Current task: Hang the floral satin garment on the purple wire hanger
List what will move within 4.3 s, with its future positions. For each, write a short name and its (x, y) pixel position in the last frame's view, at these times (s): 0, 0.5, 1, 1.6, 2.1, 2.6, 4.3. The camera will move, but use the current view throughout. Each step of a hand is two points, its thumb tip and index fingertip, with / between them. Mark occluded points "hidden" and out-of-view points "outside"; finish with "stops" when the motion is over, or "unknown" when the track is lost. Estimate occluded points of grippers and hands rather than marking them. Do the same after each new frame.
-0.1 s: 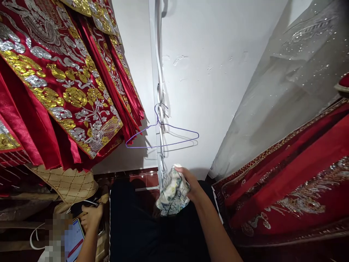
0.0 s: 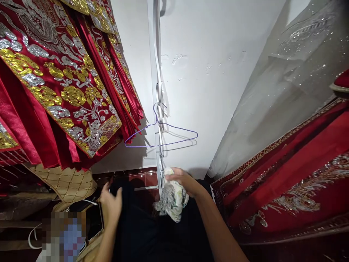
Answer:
floral satin garment: (172, 196) (170, 172) (156, 174) (151, 174) (170, 168) (164, 168) (163, 170)
purple wire hanger: (161, 133) (161, 133) (161, 133) (171, 136) (169, 131) (161, 126) (168, 128)
left hand: (119, 188)/(109, 184) (149, 172)/(144, 178) (129, 160)/(134, 156) (133, 147)/(138, 140) (132, 139)/(135, 135) (132, 139)/(131, 141) unknown
right hand: (166, 179)/(166, 179) (178, 137)/(175, 130) (176, 152)/(175, 155) (172, 160)/(164, 157) (204, 142)/(204, 139) (203, 140)/(196, 143) (188, 160)/(189, 149)

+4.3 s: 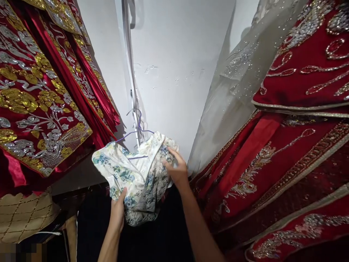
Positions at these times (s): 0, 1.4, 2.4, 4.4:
floral satin garment: (139, 176) (137, 171) (140, 174) (145, 205)
right hand: (163, 163)/(164, 152) (144, 146)/(140, 153) (143, 189)/(143, 198) (144, 189)/(146, 191)

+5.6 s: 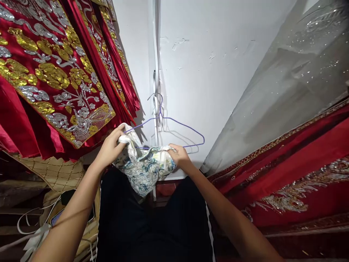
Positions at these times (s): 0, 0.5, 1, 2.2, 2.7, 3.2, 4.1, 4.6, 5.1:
floral satin garment: (146, 166) (164, 162) (162, 160) (111, 195) (152, 163) (149, 162) (153, 159) (150, 160) (149, 152)
purple wire hanger: (164, 131) (161, 126) (159, 125) (123, 155) (153, 128) stops
left hand: (124, 141)/(127, 139) (125, 134)/(131, 133) (120, 129)/(120, 134) (143, 125)/(149, 125) (122, 172)/(133, 164) (146, 177)/(146, 170) (153, 174)/(153, 178) (150, 134)/(151, 125) (110, 151)/(111, 150)
right hand: (169, 150)/(169, 155) (198, 137)/(199, 136) (207, 131)/(199, 137) (179, 139)/(175, 146) (206, 130)/(200, 131) (162, 171)/(160, 180) (156, 132)/(154, 139) (153, 130)/(153, 137) (150, 167)/(152, 176)

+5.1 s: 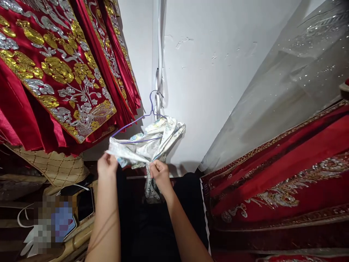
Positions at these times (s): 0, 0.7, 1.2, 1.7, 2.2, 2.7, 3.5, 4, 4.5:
floral satin garment: (150, 149) (157, 183) (149, 169) (149, 166) (162, 159) (158, 157) (121, 196) (155, 147) (150, 157)
purple wire hanger: (146, 125) (146, 125) (146, 125) (164, 128) (160, 123) (154, 118) (138, 141) (175, 117) (158, 122)
left hand: (111, 148)/(112, 146) (163, 157)/(167, 150) (129, 163)/(123, 167) (133, 135)/(135, 131) (128, 128)/(127, 128) (129, 131)/(129, 130) (158, 121)/(169, 132) (131, 145)/(137, 144) (145, 169)/(145, 164)
right hand: (151, 163)/(152, 172) (166, 153)/(155, 161) (165, 139)/(162, 137) (170, 149)/(165, 147) (195, 132)/(194, 134) unknown

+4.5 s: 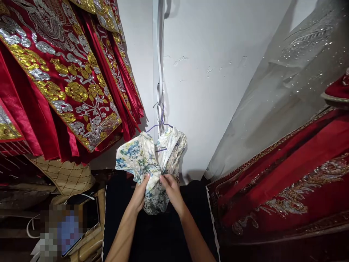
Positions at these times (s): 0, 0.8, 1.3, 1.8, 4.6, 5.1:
floral satin garment: (154, 164) (160, 160) (161, 163) (156, 159) (164, 163) (171, 171)
left hand: (149, 176)/(149, 172) (159, 187)/(160, 188) (158, 154)/(158, 147) (116, 150)/(120, 155) (139, 134)/(139, 132) (169, 142)/(173, 135)
right hand: (164, 176)/(161, 178) (160, 174)/(158, 179) (163, 140)/(160, 145) (163, 168)/(162, 174) (203, 137)/(193, 141) (202, 191)/(190, 172)

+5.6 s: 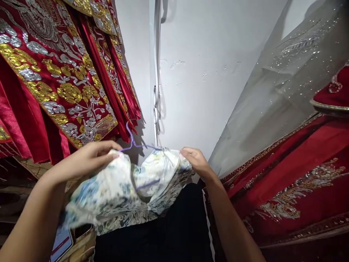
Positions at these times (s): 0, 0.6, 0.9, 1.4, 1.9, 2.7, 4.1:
floral satin garment: (128, 191) (158, 160) (159, 164) (154, 163) (157, 162) (154, 160) (163, 189)
purple wire hanger: (136, 156) (156, 127) (152, 135) stops
left hand: (117, 153)/(119, 149) (154, 163)/(155, 158) (158, 175)/(154, 181) (156, 180)/(158, 174) (155, 137)/(146, 135) (156, 163)/(153, 158) (165, 182)/(169, 173)
right hand: (182, 149)/(179, 155) (196, 128)/(193, 128) (197, 149)/(195, 147) (157, 185)/(156, 184) unknown

